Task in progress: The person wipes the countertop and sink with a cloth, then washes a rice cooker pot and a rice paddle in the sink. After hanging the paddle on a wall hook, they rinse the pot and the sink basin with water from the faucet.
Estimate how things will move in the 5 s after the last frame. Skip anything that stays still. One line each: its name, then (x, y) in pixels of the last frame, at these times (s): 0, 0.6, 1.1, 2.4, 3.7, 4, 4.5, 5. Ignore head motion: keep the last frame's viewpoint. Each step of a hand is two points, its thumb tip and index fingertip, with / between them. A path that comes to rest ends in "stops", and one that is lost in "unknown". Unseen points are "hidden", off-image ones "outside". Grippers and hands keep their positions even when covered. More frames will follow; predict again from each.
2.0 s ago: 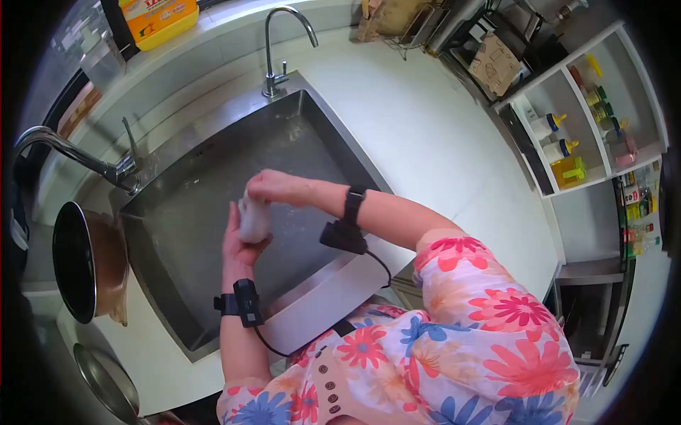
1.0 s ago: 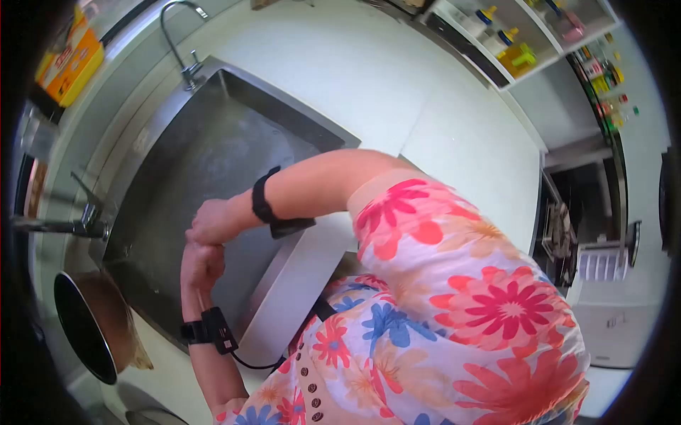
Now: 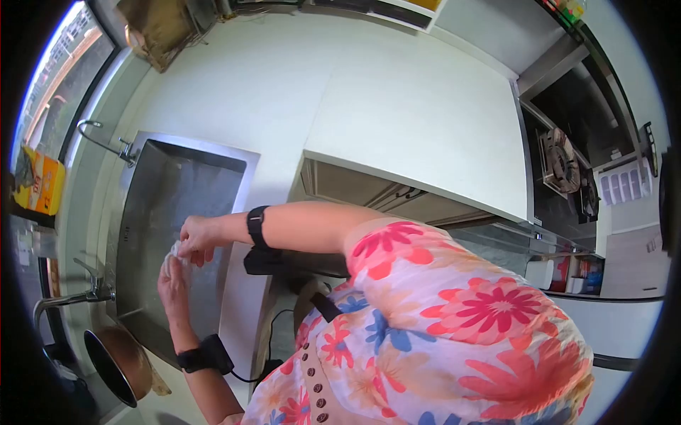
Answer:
white dishcloth: (177, 251) (349, 146) (506, 137) (500, 116) (245, 58) (226, 41) (219, 31) (190, 56)
left hand: (179, 257)/(179, 255) (329, 120)/(329, 118) (493, 122)/(487, 119) (286, 134)/(281, 115) (278, 124)/(267, 103) (214, 119)/(207, 106) unknown
right hand: (182, 255)/(186, 255) (358, 138)/(353, 129) (529, 138)/(532, 134) (490, 123)/(505, 120) (244, 79)/(242, 61) (218, 49)/(220, 39) (210, 39)/(210, 32) (180, 70)/(183, 56)

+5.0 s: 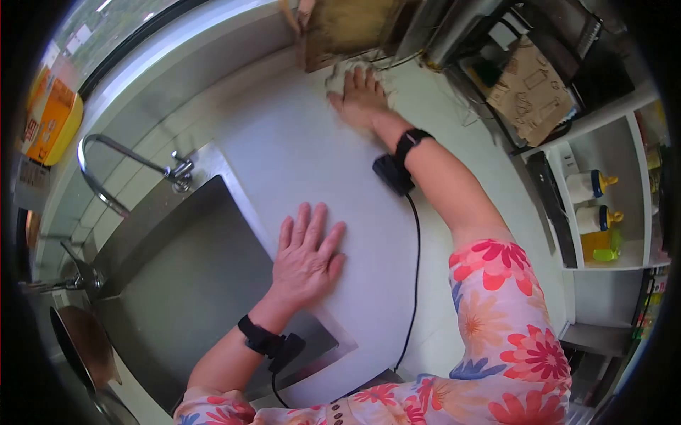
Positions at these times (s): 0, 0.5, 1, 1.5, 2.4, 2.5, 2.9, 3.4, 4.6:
white dishcloth: (358, 85) (229, 133) (282, 256) (334, 314) (182, 424) (163, 422) (130, 403) (222, 408) (115, 241)
left hand: (337, 255)/(338, 225) (317, 277)/(318, 259) (212, 391)/(208, 382) outside/(222, 424) outside outside outside (150, 420)/(146, 414) (148, 408)/(144, 402)
right hand: (330, 96)/(347, 72) (214, 165)/(212, 130) (288, 282)/(269, 251) (329, 333)/(321, 310) outside/(176, 424) outside/(161, 424) (147, 420)/(133, 409) (240, 420)/(217, 409) (118, 257)/(107, 240)

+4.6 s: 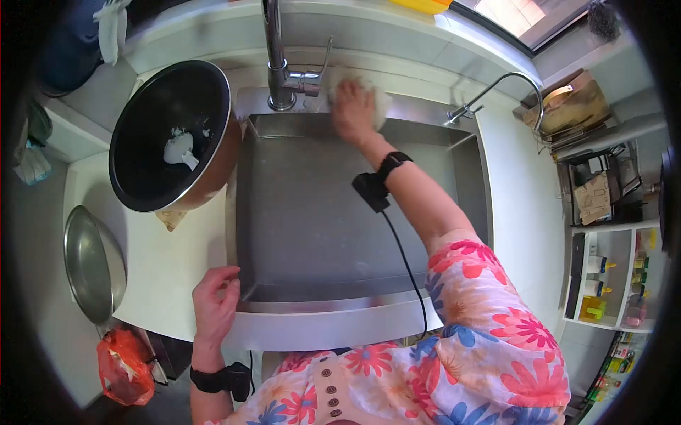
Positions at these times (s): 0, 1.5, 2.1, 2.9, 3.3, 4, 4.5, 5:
white dishcloth: (353, 96) (262, 123) (346, 108) (419, 100) (416, 110) (279, 256) (240, 274) (238, 274)
left hand: (234, 283)/(235, 271) (215, 304)/(216, 294) (216, 300)/(217, 291) (262, 275)/(264, 264) (248, 287)/(249, 276) (277, 252)/(265, 223) (225, 281)/(215, 257) (225, 281)/(215, 258)
right hand: (337, 108)/(341, 88) (237, 113)/(235, 98) (354, 90)/(347, 92) (423, 96)/(425, 94) (414, 110)/(417, 107) (283, 245)/(280, 242) (360, 202)/(357, 198) (364, 203)/(361, 199)

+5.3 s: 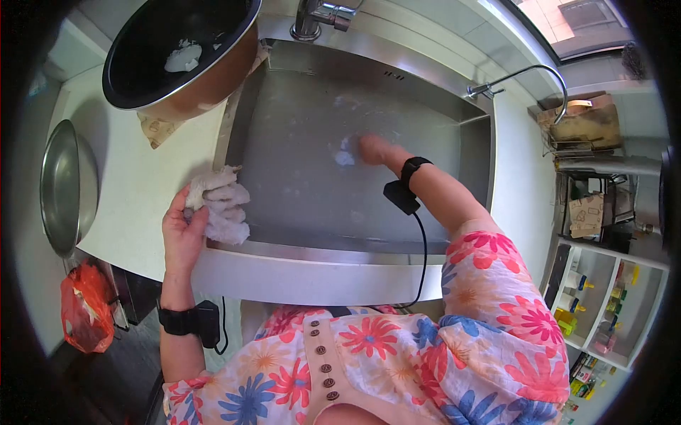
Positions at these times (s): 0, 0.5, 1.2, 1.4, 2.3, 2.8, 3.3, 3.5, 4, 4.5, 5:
white dishcloth: (219, 204) (220, 204) (222, 206) (238, 211) (250, 208) (317, 196) (199, 184) (181, 180) (182, 179) (165, 42) (191, 72)
round metal sink stopper: hidden (400, 135) (478, 182) (537, 203) hidden hidden hidden hidden hidden hidden hidden
white rice paddle: (185, 58) (185, 58) (185, 58) (185, 58) (185, 58) (185, 58) (185, 58) (185, 64) (198, 68) (190, 36) (195, 66)
left hand: (204, 210)/(196, 182) (205, 208)/(198, 179) (203, 206)/(202, 177) (225, 208)/(225, 179) (255, 179)/(251, 163) (312, 188)/(314, 161) (194, 182)/(199, 146) (163, 179)/(167, 148) (166, 182)/(167, 151) (150, 47)/(167, 13) (177, 73)/(183, 72)
right hand: (366, 159)/(363, 156) (406, 142)/(412, 133) (487, 187)/(492, 185) (543, 201)/(539, 213) (572, 217)/(567, 215) (540, 201)/(533, 199) (188, 92)/(198, 79) (185, 58)/(193, 47) (215, 48)/(214, 49) (197, 48)/(182, 34) (212, 41)/(216, 37)

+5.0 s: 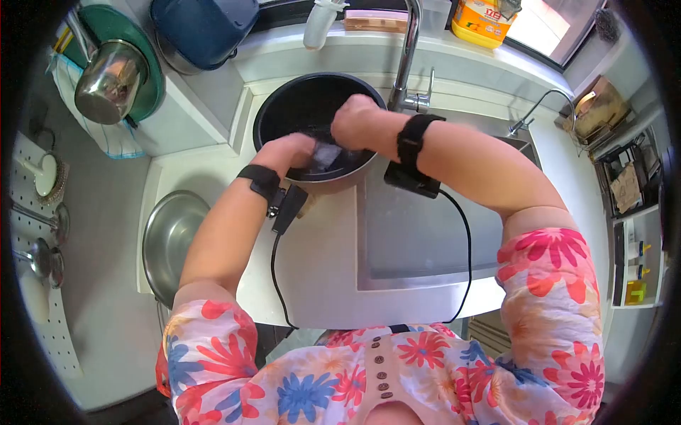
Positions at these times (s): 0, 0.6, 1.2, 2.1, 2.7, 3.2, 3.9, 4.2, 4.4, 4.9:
white dishcloth: (319, 156) (314, 127) (306, 157) (304, 150) (311, 145) (309, 129) (313, 128) (306, 134) (295, 136) (314, 133)
white rice paddle: (332, 151) (356, 129) (356, 120) (354, 122) (349, 117) (342, 122) (345, 130) (352, 127) (357, 113) (337, 125)
left hand: (308, 156)/(310, 156) (316, 121)/(321, 110) (302, 149)/(303, 147) (304, 140)/(301, 138) (301, 143)/(307, 140) (305, 117)/(312, 108) (313, 124)/(316, 104) (301, 122)/(306, 113) (291, 127)/(300, 118) (301, 132)/(316, 114)
right hand: (355, 133)/(351, 129) (369, 137)/(372, 140) (360, 122)/(355, 128) (368, 123)/(350, 122) (374, 112)/(357, 115) (350, 127)/(347, 134) (348, 135)/(342, 137) (370, 134)/(359, 136) (376, 120)/(363, 115) (355, 126)/(338, 125)

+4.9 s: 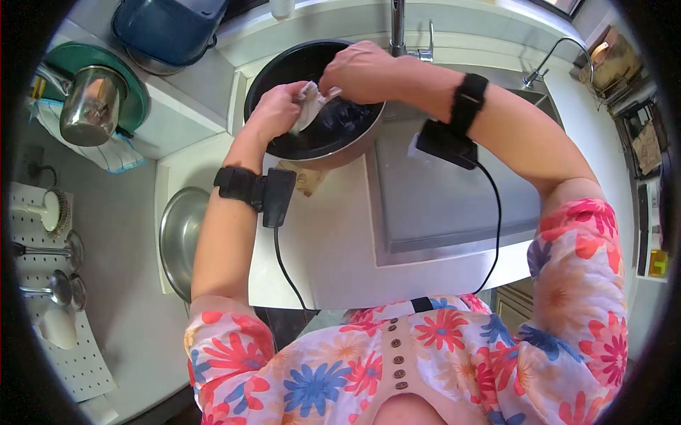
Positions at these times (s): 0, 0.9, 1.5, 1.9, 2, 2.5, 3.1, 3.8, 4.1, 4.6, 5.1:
white dishcloth: (309, 106) (315, 126) stops
white rice paddle: (332, 93) (347, 90) (452, 101) (506, 155) (507, 147) (476, 180) (205, 254) (191, 261) (190, 245) (158, 265) (79, 357)
large chrome gooseneck faucet spout: (397, 13) (397, 13) outside outside outside outside stops
left hand: (295, 107)/(309, 86) (263, 135)/(270, 118) (275, 38)/outside (408, 7)/outside (472, 33)/outside (430, 154)/(421, 109) (202, 282)/(187, 266) (200, 265)/(196, 249) (186, 263)/(179, 251) (164, 278)/(161, 264) (92, 367)/(79, 356)
right hand: (349, 92)/(330, 94) (361, 76)/(356, 77) (485, 126)/(472, 120) (530, 170)/(518, 165) (534, 165)/(521, 160) (504, 185)/(495, 182) (230, 254)/(224, 246) (189, 245)/(191, 247) (184, 230)/(186, 237) (226, 242)/(226, 235) (339, 220)/(328, 219)

